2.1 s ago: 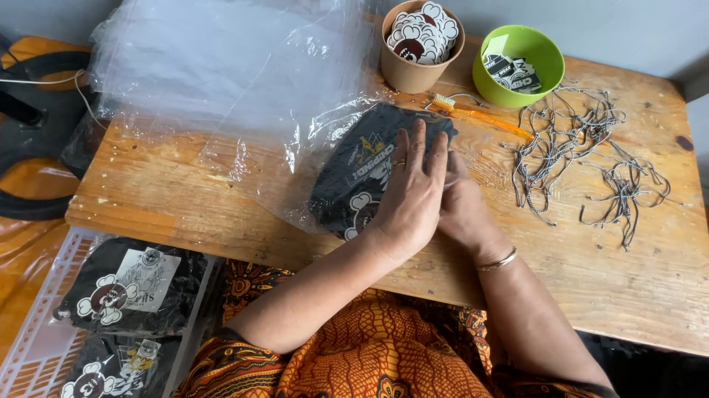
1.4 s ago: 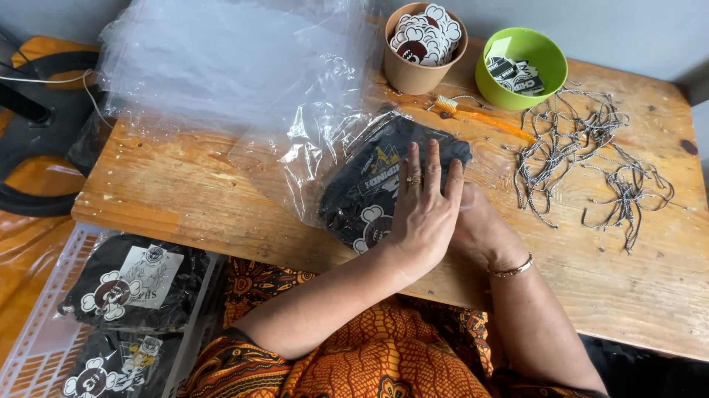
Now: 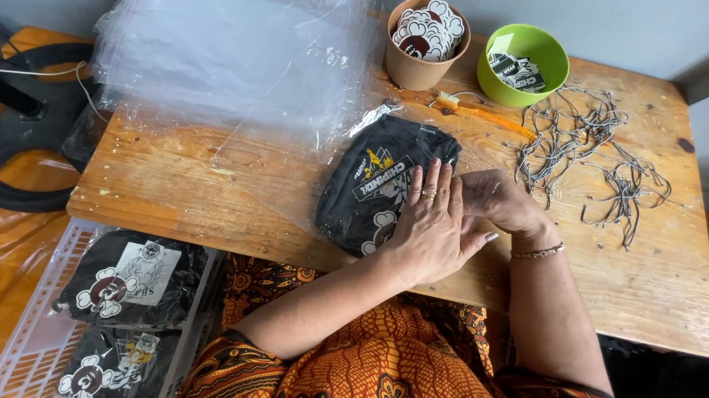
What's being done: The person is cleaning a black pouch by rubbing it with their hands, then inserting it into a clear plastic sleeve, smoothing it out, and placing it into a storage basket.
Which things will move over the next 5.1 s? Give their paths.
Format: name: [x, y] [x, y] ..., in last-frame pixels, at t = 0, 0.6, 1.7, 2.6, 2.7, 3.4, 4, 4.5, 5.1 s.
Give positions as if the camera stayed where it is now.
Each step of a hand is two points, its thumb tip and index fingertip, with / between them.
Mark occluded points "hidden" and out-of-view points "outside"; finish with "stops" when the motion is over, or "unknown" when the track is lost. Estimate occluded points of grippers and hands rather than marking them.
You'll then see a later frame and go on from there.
left hand: [495, 236]/[456, 180] [475, 234]/[451, 167] [460, 194]/[435, 156] [441, 198]/[394, 152] [439, 199]/[393, 151] [436, 192]/[393, 149] [439, 195]/[400, 154] [437, 197]/[402, 160] [440, 196]/[412, 160]
right hand: [437, 215]/[441, 205] [447, 192]/[452, 187] [396, 186]/[404, 165] [390, 183]/[370, 144] [387, 186]/[370, 145] [389, 201]/[384, 162] [399, 208]/[390, 173] [410, 194]/[406, 161] [449, 264]/[448, 203]

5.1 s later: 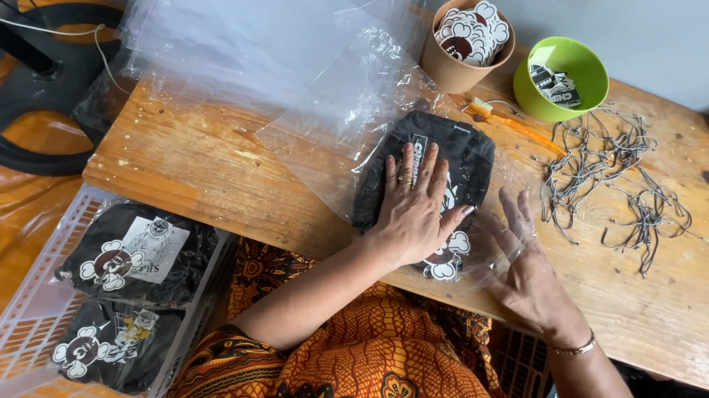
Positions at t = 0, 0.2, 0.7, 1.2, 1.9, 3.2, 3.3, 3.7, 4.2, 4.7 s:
clear plastic sleeve: [393, 166] [392, 165] [395, 167] [392, 167] [391, 171] [412, 177] [410, 176] [409, 180] [414, 184] [428, 194]
left hand: [471, 204]/[441, 164] [492, 224]/[462, 180] [514, 257]/[484, 188] [513, 245]/[478, 182] [478, 269]/[473, 193] [484, 232]/[451, 168] [485, 233]/[454, 168] [483, 228]/[447, 165] [466, 202]/[419, 149] [459, 201]/[405, 144]
right hand: [471, 273]/[476, 211] [463, 263]/[473, 213] [479, 208]/[480, 196] [470, 220]/[468, 210] [467, 247]/[462, 237] [470, 227]/[469, 219] [469, 234]/[467, 220] [469, 224]/[464, 195] [470, 226]/[463, 221] [480, 222]/[480, 217]

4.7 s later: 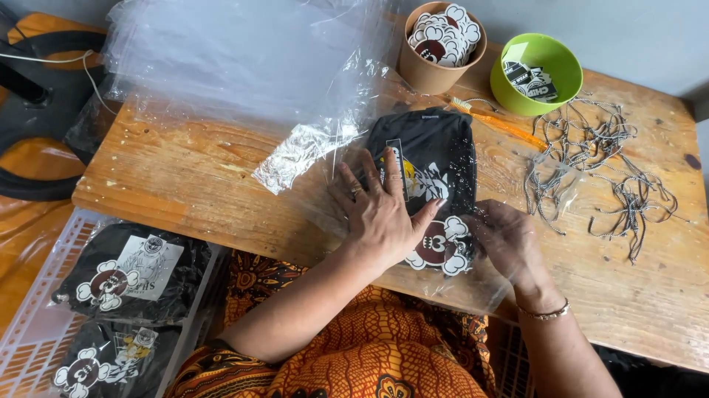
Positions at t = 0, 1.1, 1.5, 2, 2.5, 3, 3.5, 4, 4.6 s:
black printed pouch with tag: [417, 184] [401, 171] [399, 171] [385, 161] [377, 149] [378, 147] [393, 161] [410, 162] [396, 158]
clear plastic sleeve: [412, 195] [410, 189] [410, 191] [408, 187] [405, 182] [406, 181] [419, 183] [438, 185] [432, 185]
left hand: [440, 199]/[386, 146] [466, 218]/[424, 158] [469, 221]/[429, 160] [473, 225]/[440, 163] [473, 225]/[440, 164] [471, 225]/[438, 162] [478, 231]/[445, 160] [476, 215]/[441, 162] [475, 218]/[440, 162]
right hand: [467, 219]/[467, 214] [452, 222]/[446, 231] [440, 237]/[438, 220] [436, 236]/[429, 213] [460, 230]/[451, 214] [461, 232]/[448, 211] [470, 234]/[451, 213] [482, 243]/[453, 209] [448, 221]/[450, 200]

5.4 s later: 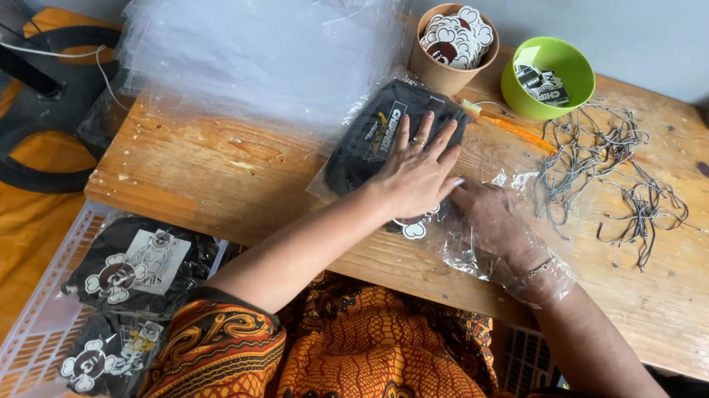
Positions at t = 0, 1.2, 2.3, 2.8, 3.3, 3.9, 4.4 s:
black printed pouch with tag: [393, 151] [396, 207] [411, 210] [424, 184] [443, 213] [428, 218] [423, 215]
clear plastic sleeve: [438, 182] [446, 214] [433, 183] [445, 155] [450, 178] [441, 183] [436, 174]
left hand: [462, 179]/[458, 152] [466, 156]/[448, 135] [395, 99]/[381, 109] [366, 80]/[368, 100] [424, 123]/[411, 132] [410, 111]/[404, 85] [416, 101]/[407, 101]
right hand: [453, 210]/[452, 204] [462, 246]/[453, 217] [552, 123]/[596, 94] [556, 133]/[587, 128] [533, 146]/[527, 152] [547, 158]/[537, 153] [563, 145]/[568, 154]

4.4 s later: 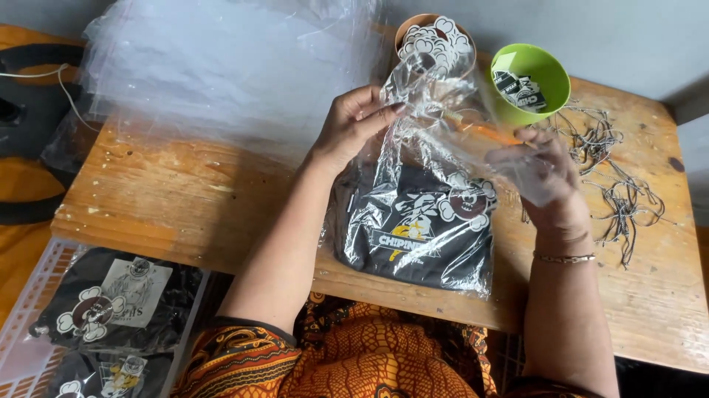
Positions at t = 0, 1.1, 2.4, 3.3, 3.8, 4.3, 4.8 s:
black printed pouch with tag: [413, 228] [419, 220] [420, 217] [425, 209] stops
clear plastic sleeve: [423, 186] [441, 153] [428, 161] [440, 149] [439, 156] [424, 162] [424, 164]
left hand: [399, 114]/[390, 115] [378, 52]/[379, 76] [357, 69]/[349, 70] [369, 87]/[350, 58] [440, 148]/[441, 137] [417, 172]/[427, 140] [421, 175]/[430, 146]
right hand: [546, 151]/[552, 159] [545, 89]/[542, 102] [491, 150]/[486, 134] [539, 109]/[540, 123] [478, 136]/[494, 107] [416, 172]/[435, 144] [420, 177]/[441, 144]

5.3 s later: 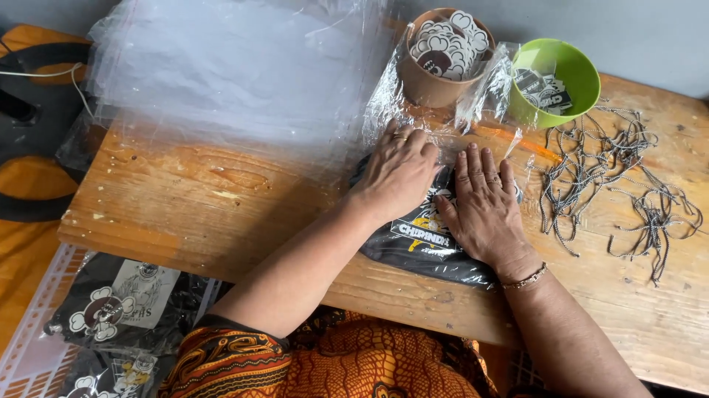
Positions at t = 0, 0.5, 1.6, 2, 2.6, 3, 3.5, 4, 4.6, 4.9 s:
black printed pouch with tag: [434, 219] [430, 220] [429, 221] [431, 222] [430, 218] [430, 216] [428, 218] [419, 252] [428, 249] [428, 249]
clear plastic sleeve: [441, 171] [440, 171] [442, 173] [443, 171] [442, 169] [444, 167] [443, 171] [432, 206] stops
left hand: [441, 168]/[432, 154] [427, 171]/[426, 141] [432, 171]/[429, 140] [438, 157]/[426, 127] [469, 193]/[441, 158] [466, 191]/[443, 156] [458, 193]/[443, 159] [446, 208]/[432, 188] [414, 187]/[417, 150] [423, 172]/[428, 143]
right hand: [432, 198]/[458, 154] [399, 217]/[433, 169] [425, 190]/[446, 152] [434, 192]/[464, 148] [431, 204]/[456, 160] [468, 174]/[492, 145] [460, 173]/[472, 151] [463, 189]/[459, 184] [480, 166]/[479, 151] [462, 173]/[446, 155]

